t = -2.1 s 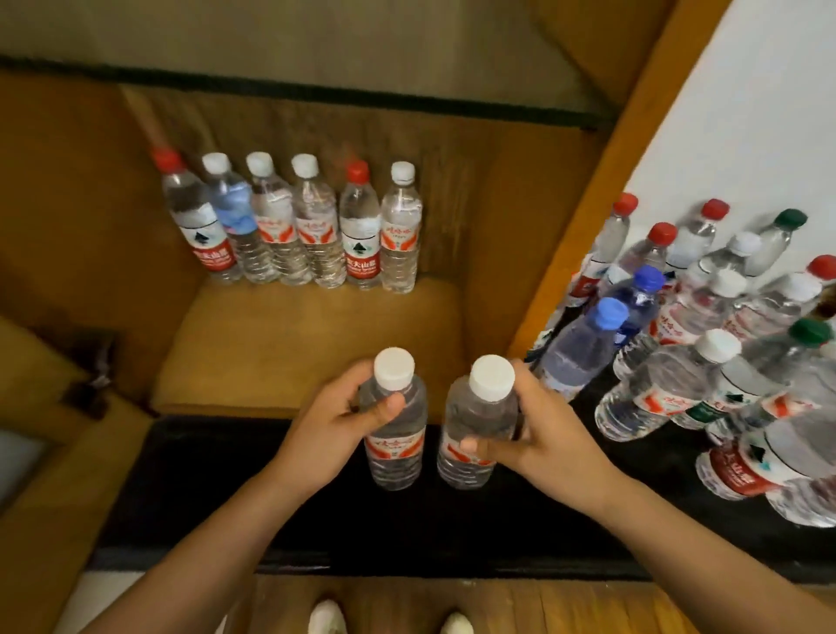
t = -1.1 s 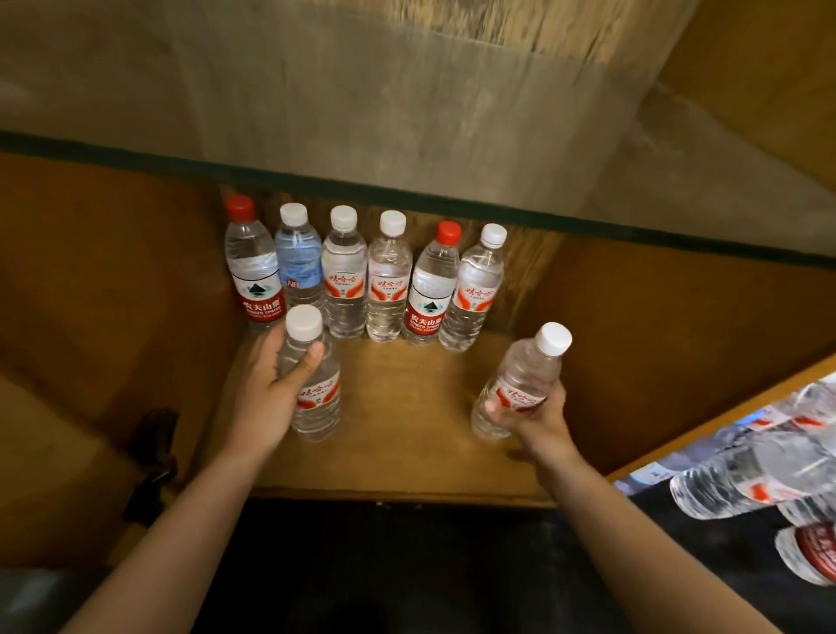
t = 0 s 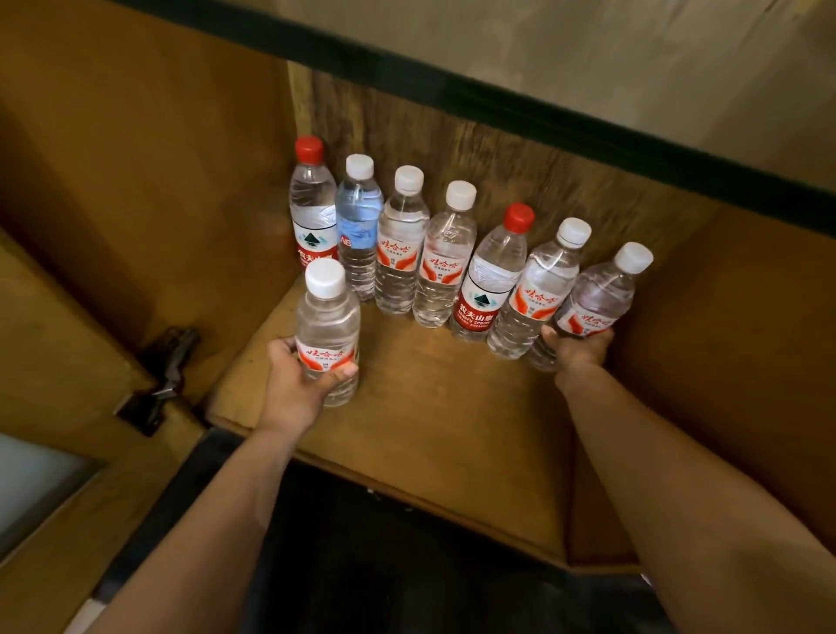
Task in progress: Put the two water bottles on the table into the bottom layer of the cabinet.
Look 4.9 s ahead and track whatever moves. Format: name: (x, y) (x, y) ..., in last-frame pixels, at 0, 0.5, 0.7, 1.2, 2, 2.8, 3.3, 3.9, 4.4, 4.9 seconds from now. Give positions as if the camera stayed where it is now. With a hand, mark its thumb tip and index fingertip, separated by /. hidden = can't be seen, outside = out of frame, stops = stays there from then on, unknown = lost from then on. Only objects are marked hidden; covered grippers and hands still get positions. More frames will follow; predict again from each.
white-capped bottle with red-white label: (328, 333) (326, 333) (330, 335) (335, 320) (316, 254) (302, 248) (298, 249) (291, 244) stops
left hand: (353, 365)/(304, 338) (355, 364)/(308, 336) (355, 365)/(309, 336) (345, 355)/(315, 315) (290, 200)/(290, 163) (290, 217)/(284, 150) (290, 232)/(288, 156) (530, 529)/(553, 531) outside outside
right hand: (539, 331)/(587, 320) (541, 335)/(598, 331) (527, 331)/(594, 324) (353, 392)/(384, 340) (287, 288)/(326, 276) (329, 350)/(363, 312) (442, 463)/(464, 405) outside/(627, 604) outside outside

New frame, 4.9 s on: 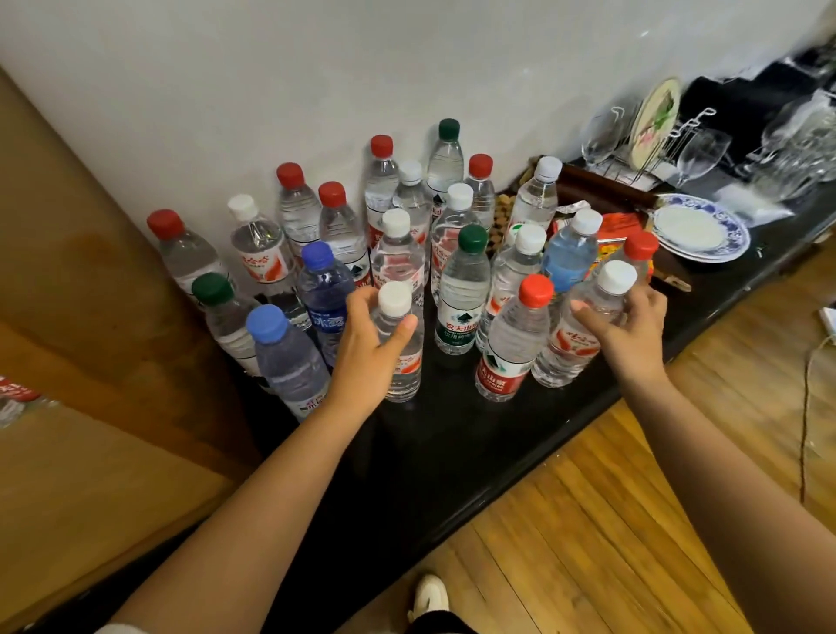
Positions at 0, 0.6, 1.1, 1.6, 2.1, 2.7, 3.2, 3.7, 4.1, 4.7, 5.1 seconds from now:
white-capped bottle with red-white label: (398, 344) (358, 422) (90, 599) outside outside outside outside outside outside outside outside
white-capped bottle with red-white label: (581, 327) (521, 405) (230, 536) outside outside outside outside outside outside outside outside
left hand: (416, 318)/(388, 289) (343, 415)/(339, 380) (13, 590)/(28, 551) outside outside outside outside outside outside outside (129, 586)/(141, 576)
right hand: (572, 302)/(600, 278) (480, 400)/(516, 358) (104, 555)/(173, 481) outside outside outside outside outside outside outside (187, 566)/(173, 556)

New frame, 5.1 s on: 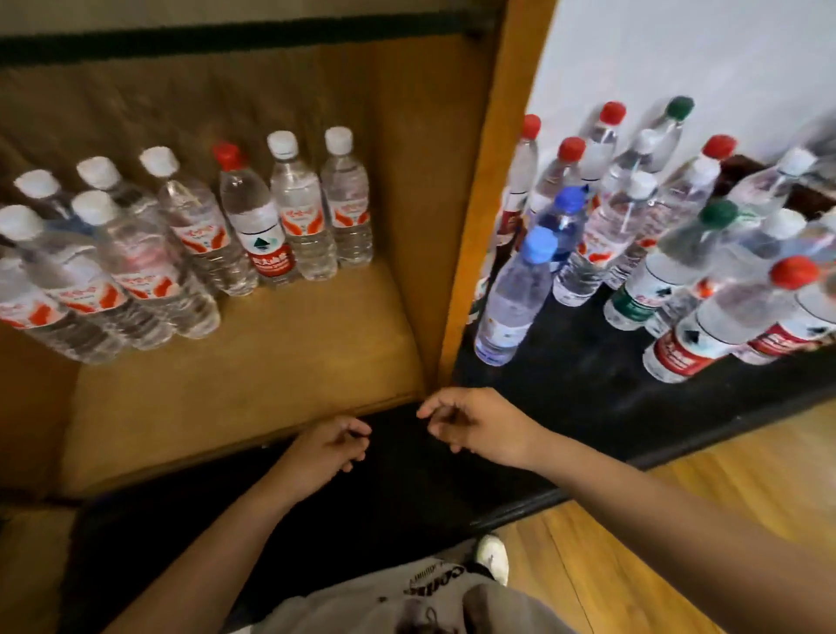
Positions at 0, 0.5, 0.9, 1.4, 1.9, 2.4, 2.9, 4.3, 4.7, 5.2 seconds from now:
red-capped water bottle: (725, 323) (725, 323) (743, 323) (722, 330) (692, 357) (516, 410) (314, 448) (255, 332) (233, 272) (215, 258)
red-capped water bottle: (792, 327) (792, 327) (792, 327) (800, 312) (714, 364) (560, 403) (389, 422) (320, 323) (290, 272) (280, 249)
left hand: (367, 435)/(375, 431) (602, 424)/(602, 407) (778, 315)/(762, 267) (762, 310)/(760, 280) (736, 344)/(741, 314) (544, 402)/(539, 358) (313, 429)/(320, 386) (278, 367)/(241, 357) (249, 314)/(225, 321) (228, 291)/(226, 285)
right hand: (431, 429)/(418, 419) (697, 406)/(692, 395) (821, 323)/outside (819, 300)/outside (735, 364)/(759, 327) (550, 427)/(573, 375) (348, 459)/(378, 403) (311, 363)/(318, 306) (283, 310)/(297, 265) (271, 286)/(296, 238)

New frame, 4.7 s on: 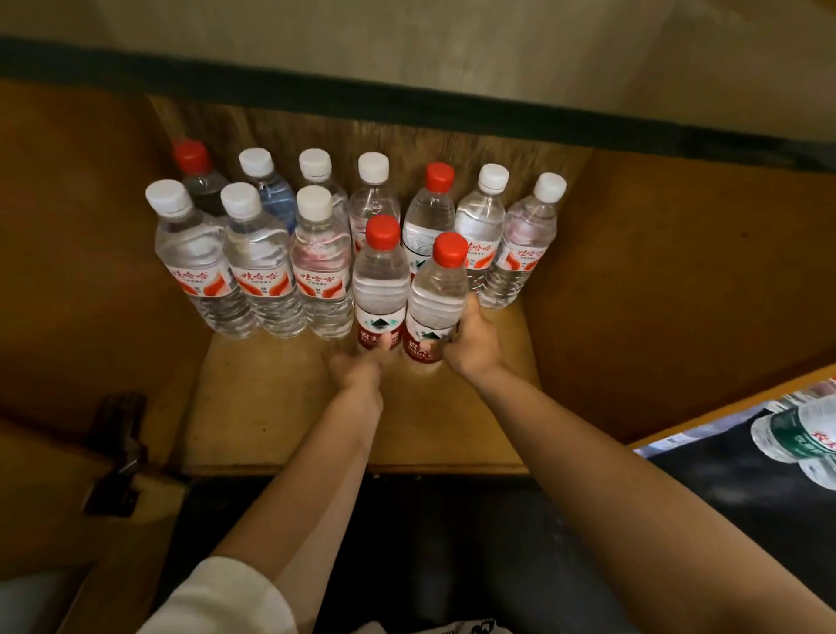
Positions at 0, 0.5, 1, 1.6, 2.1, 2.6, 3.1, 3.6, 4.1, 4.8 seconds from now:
red-capped water bottle: (380, 286) (375, 270) (377, 261) (377, 261) (377, 268) stops
red-capped water bottle: (435, 301) (429, 273) stops
green-capped water bottle: (796, 433) (796, 433) (796, 433) (796, 433) (796, 433) (796, 433) (796, 433) (819, 402) (801, 440) (627, 520)
white-capped bottle with red-white label: outside outside outside outside outside outside outside outside outside (665, 517)
left hand: (391, 336)/(357, 332) (381, 308)/(379, 302) (378, 299)/(372, 296) (374, 288)/(374, 288) (394, 372)/(403, 364) (528, 513)/(541, 505) (743, 565)/(749, 551) outside outside (824, 569)/(725, 498)
right hand: (425, 340)/(447, 296) (415, 310)/(449, 267) (422, 312)/(447, 272) (420, 311)/(448, 276) (447, 373)/(459, 340) (620, 552)/(604, 524) outside outside outside (745, 569)/(733, 493)

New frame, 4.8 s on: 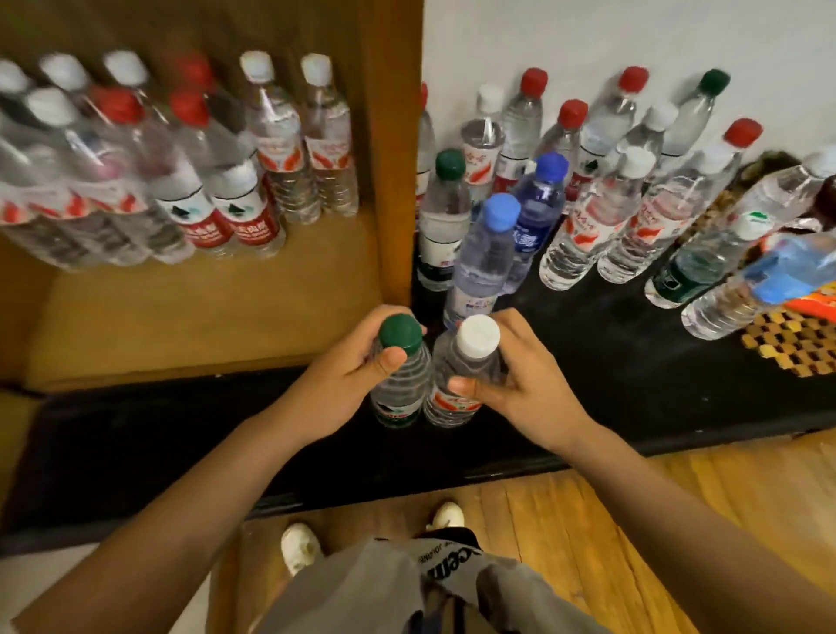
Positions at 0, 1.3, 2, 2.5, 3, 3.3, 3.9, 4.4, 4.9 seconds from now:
green-capped water bottle: (400, 371) (257, 270) (278, 243) (297, 204) (294, 183) (293, 180) (289, 180) (288, 174) (281, 170)
white-capped bottle with red-white label: (461, 373) (320, 251) (339, 253) (351, 214) (351, 193) (349, 182) (348, 181) (334, 164) (330, 166)
left hand: (414, 342)/(426, 324) (259, 292)/(233, 249) (260, 264)/(251, 248) (284, 231)/(283, 235) (290, 207)/(300, 215) (293, 203)/(305, 221) (285, 196)/(292, 206) (277, 196)/(296, 213) (275, 194)/(292, 206)
right hand: (444, 380)/(452, 324) (269, 274)/(306, 196) (287, 284)/(326, 248) (327, 237)/(352, 221) (355, 200)/(355, 207) (352, 192)/(353, 204) (350, 184)/(353, 195) (306, 138)/(360, 139) (308, 145)/(353, 131)

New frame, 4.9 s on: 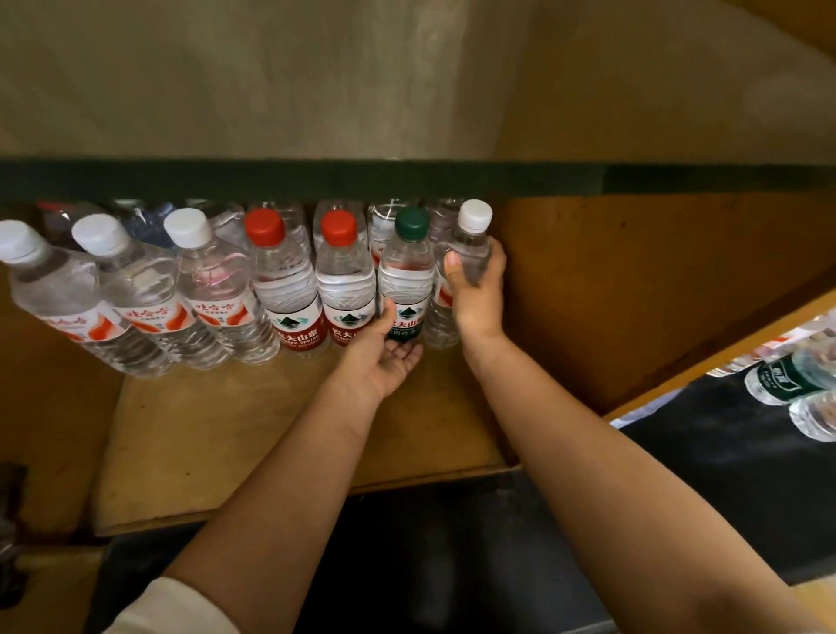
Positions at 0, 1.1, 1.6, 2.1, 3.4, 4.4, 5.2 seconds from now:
bottle with light blue cap and pale label: (637, 399) (637, 399) (645, 395) (641, 401) (254, 564) (218, 414) (187, 382)
bottle with dark blue cap and label: hidden (688, 341) (688, 341) (683, 347) (404, 566) (337, 423) (253, 379)
left hand: (402, 302)/(412, 311) (578, 509)/(592, 495) (682, 378)/(647, 334) (690, 366)/(663, 331) (180, 495)/(206, 476) (250, 482)/(218, 454) (150, 425)/(191, 412)
right hand: (447, 255)/(483, 237) (655, 539)/(636, 508) (716, 383)/(715, 340) (686, 316)/(689, 294) (408, 533)/(398, 495) (313, 473)/(338, 411) (238, 427)/(254, 379)

